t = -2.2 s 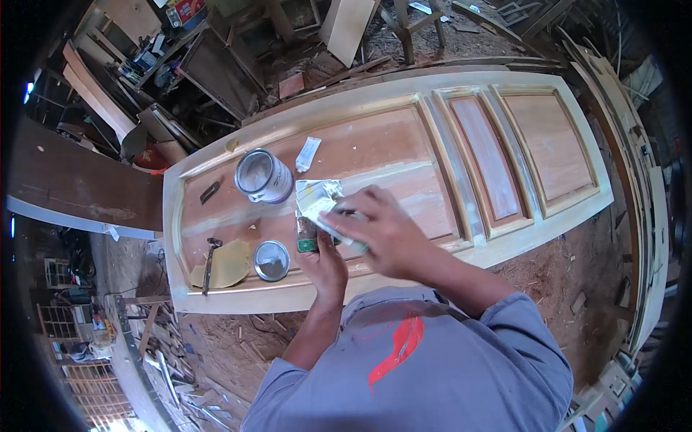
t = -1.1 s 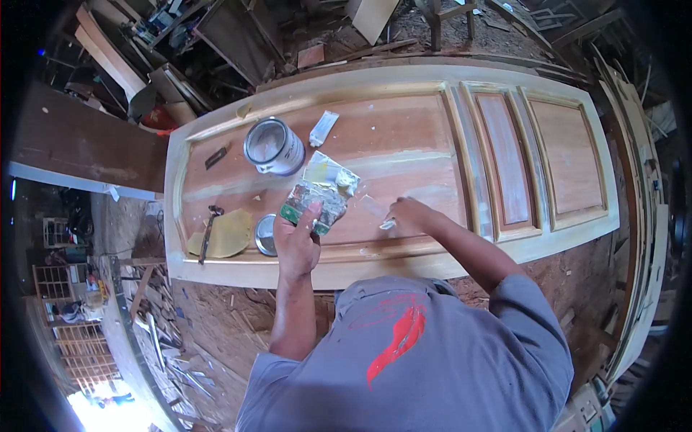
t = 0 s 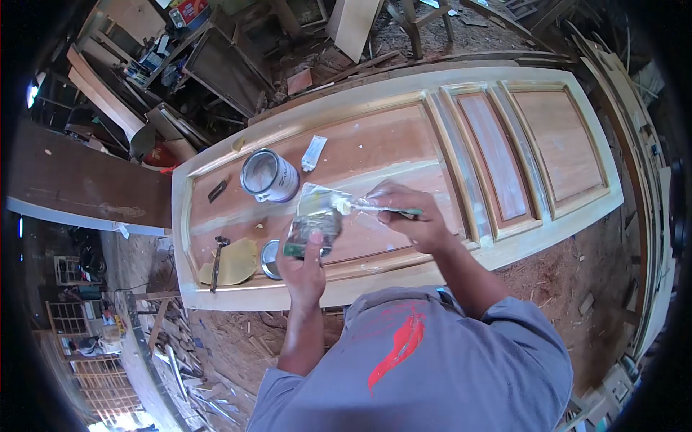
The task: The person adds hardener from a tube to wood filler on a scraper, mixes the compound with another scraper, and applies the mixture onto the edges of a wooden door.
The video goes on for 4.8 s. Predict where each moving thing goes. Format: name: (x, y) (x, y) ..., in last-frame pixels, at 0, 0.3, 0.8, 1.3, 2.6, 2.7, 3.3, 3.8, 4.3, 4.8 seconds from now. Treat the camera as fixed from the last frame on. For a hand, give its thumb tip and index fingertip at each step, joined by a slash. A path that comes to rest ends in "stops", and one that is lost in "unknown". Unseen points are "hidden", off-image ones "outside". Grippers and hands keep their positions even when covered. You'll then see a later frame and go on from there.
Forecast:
wide metal scraper with green grip: (317, 221) (348, 243) (299, 225) (337, 233) (313, 232) (317, 231) (306, 218) (331, 237) (300, 217) (331, 227)
narrow metal scraper with green grip: (381, 210) (383, 228) (396, 201) (378, 210) (380, 196) (369, 199) (383, 212) (366, 217) (375, 207) (367, 209)
left hand: (316, 233)/(304, 213) (326, 248)/(338, 221) (300, 237)/(291, 216) (340, 240)/(334, 223) (296, 240)/(304, 216) (301, 241)/(310, 216) (296, 228)/(290, 207) (311, 244)/(320, 217) (305, 228)/(291, 211) (330, 235)/(326, 221)
right hand: (382, 224)/(370, 201) (390, 225)/(362, 229) (398, 209)/(389, 193) (382, 208)/(371, 198) (391, 199)/(386, 183) (383, 199)/(371, 188) (397, 197)/(380, 193) (377, 233)/(354, 224) (386, 212)/(371, 199) (370, 211)/(355, 203)

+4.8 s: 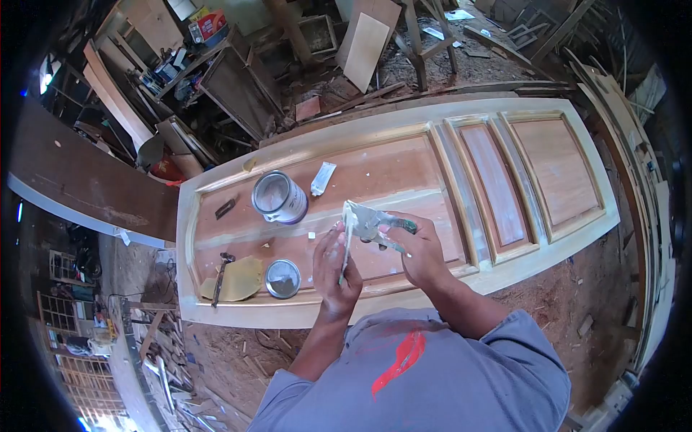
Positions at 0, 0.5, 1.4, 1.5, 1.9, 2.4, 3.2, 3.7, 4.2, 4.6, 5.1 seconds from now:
wide metal scraper with green grip: (347, 242) (340, 238) (326, 230) (326, 231) (326, 231) (325, 232) (330, 240) (320, 236) (328, 241) (306, 230) (332, 248)
narrow metal scraper with green grip: (381, 227) (381, 232) (375, 223) (379, 221) (366, 223) (363, 227) (388, 199) (380, 231) (369, 224) (387, 222) (373, 226)
left hand: (345, 250)/(345, 235) (338, 245)/(331, 231) (324, 240)/(316, 223) (323, 240)/(318, 224) (326, 238)/(321, 221) (325, 239)/(321, 222) (315, 250)/(320, 227) (305, 243)/(306, 223) (311, 249)/(313, 226) (309, 243)/(296, 233) (338, 249)/(328, 241)
right hand: (383, 229)/(370, 222) (389, 242)/(375, 226) (393, 235)/(363, 231) (399, 231)/(369, 228) (391, 236)/(361, 230) (393, 238)/(360, 235) (397, 209)/(380, 193) (391, 240)/(389, 229) (376, 236)/(359, 231) (394, 225)/(384, 210) (384, 218)/(369, 208)

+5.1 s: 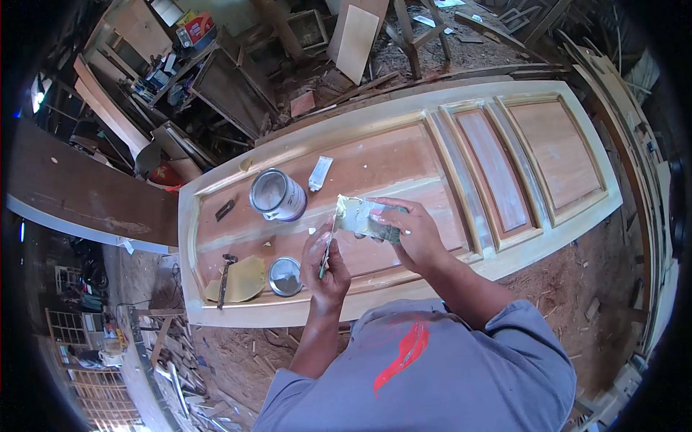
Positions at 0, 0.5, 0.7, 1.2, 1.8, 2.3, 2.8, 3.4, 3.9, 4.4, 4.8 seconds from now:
wide metal scraper with green grip: (329, 244) (330, 228) (337, 233) (316, 224) (330, 236) (339, 230) (342, 236) (338, 231) (347, 246) (342, 247) (320, 231)
narrow metal scraper with green grip: (370, 219) (371, 227) (366, 215) (395, 209) (372, 237) (367, 234) (385, 218) (390, 215) (369, 226) (380, 221) (388, 250)
left hand: (335, 244)/(324, 237) (332, 239)/(321, 226) (332, 241)/(326, 221) (310, 236)/(304, 217) (335, 250)/(323, 231) (340, 246)/(330, 227) (342, 252)/(330, 235) (334, 242)/(329, 229) (321, 243)/(331, 223) (320, 243)/(335, 232) (305, 239)/(308, 222)
right hand: (379, 210)/(364, 201) (375, 237)/(357, 216) (383, 230)/(361, 219) (399, 223)/(389, 201) (378, 230)/(366, 226) (376, 235)/(361, 222) (391, 213)/(380, 203) (393, 226)/(376, 208) (384, 237)/(364, 233) (390, 222)/(371, 212) (408, 250)/(388, 237)

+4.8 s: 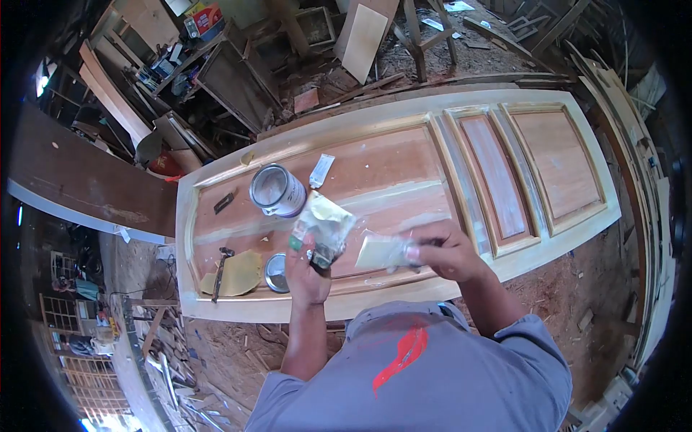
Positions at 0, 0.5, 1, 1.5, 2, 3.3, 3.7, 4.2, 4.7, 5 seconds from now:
wide metal scraper with green grip: (321, 229) (349, 242) (342, 244) (327, 229) (330, 229) (326, 236) (318, 247) (308, 260) (314, 252) (283, 257)
narrow metal scraper with green grip: (389, 252) (390, 231) (372, 224) (369, 222) (361, 221) (351, 226) (353, 249) (358, 249) (367, 240) (383, 231)
left hand: (306, 236)/(309, 220) (346, 250)/(345, 232) (319, 250)/(326, 228) (317, 241)/(313, 223) (322, 238)/(318, 219) (320, 245)/(319, 226) (310, 255)/(307, 235) (282, 263)/(293, 237) (293, 254)/(302, 234) (267, 262)/(274, 246)
right hand: (409, 253)/(389, 239) (393, 229)/(381, 217) (390, 237)/(371, 230) (387, 244)/(366, 229) (383, 247)/(358, 228) (376, 249)/(346, 236) (376, 263)/(350, 256) (374, 256)/(359, 239) (381, 251)/(367, 231) (394, 236)/(382, 225)

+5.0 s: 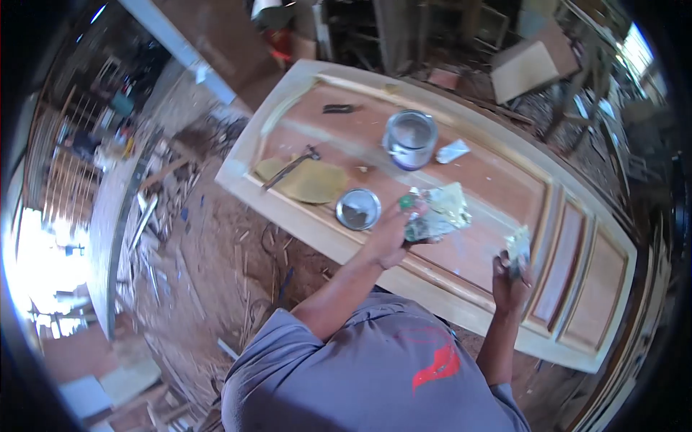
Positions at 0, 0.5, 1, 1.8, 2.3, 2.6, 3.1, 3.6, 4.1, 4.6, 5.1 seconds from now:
wide metal scraper with green grip: (437, 212) (452, 253) (506, 268) (531, 307) (520, 318) (524, 318) (508, 319) (482, 302) (473, 303) stops
narrow metal scraper with green grip: (518, 251) (508, 307) (519, 358) (536, 360) (521, 345) (515, 355) (534, 340) (498, 326) (465, 319) (520, 344) (466, 318)
left hand: (423, 205)/(429, 194) (444, 239)/(455, 236) (505, 261)/(505, 255) (531, 306)/(530, 300) (519, 316)/(519, 311) (523, 316)/(522, 312) (506, 316)/(507, 312) (478, 297)/(482, 295) (469, 296)/(474, 295) stops
right hand: (524, 260)/(519, 245) (514, 318)/(512, 302) (523, 365)/(523, 351) (533, 363)/(538, 357) (505, 357)/(518, 346) (507, 365)/(517, 355) (531, 345)/(530, 343) (495, 332)/(494, 331) (458, 327)/(459, 323) (518, 348)/(517, 347) (458, 324)/(460, 322)

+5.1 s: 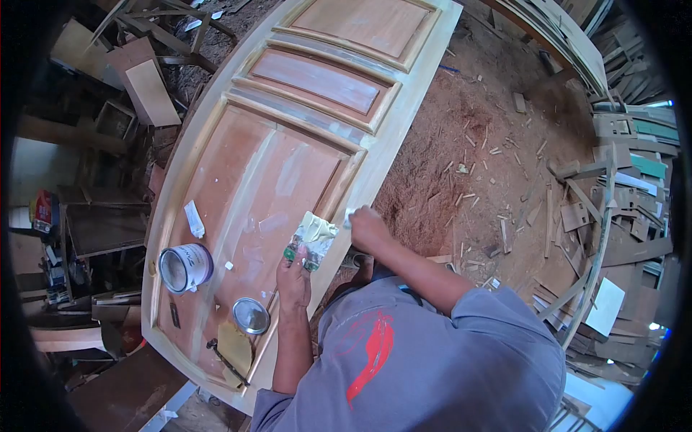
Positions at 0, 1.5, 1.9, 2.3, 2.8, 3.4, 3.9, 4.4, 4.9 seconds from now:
wide metal scraper with green grip: (311, 240) (328, 228) (332, 234) (330, 246) (359, 220) (387, 154) (373, 192) (397, 116) (369, 159)
narrow metal scraper with green grip: (350, 218) (369, 202) (339, 247) (343, 271) (354, 256) (328, 249) (324, 248) (320, 256) (312, 266)
left hand: (302, 248)/(304, 238) (328, 236)/(324, 229) (333, 251)/(330, 240) (338, 266)/(331, 248) (349, 265)/(342, 252) (329, 255)/(324, 250) (323, 253)/(319, 248) (318, 261)/(314, 256) (309, 272)/(308, 266)
right hand: (356, 228)/(355, 225) (377, 202)/(374, 197) (346, 255)/(345, 244) (351, 259)/(348, 259) (377, 221)/(373, 221) (400, 167)/(388, 155) (389, 205)/(377, 195) (403, 118)/(398, 116) (378, 163)/(373, 162)

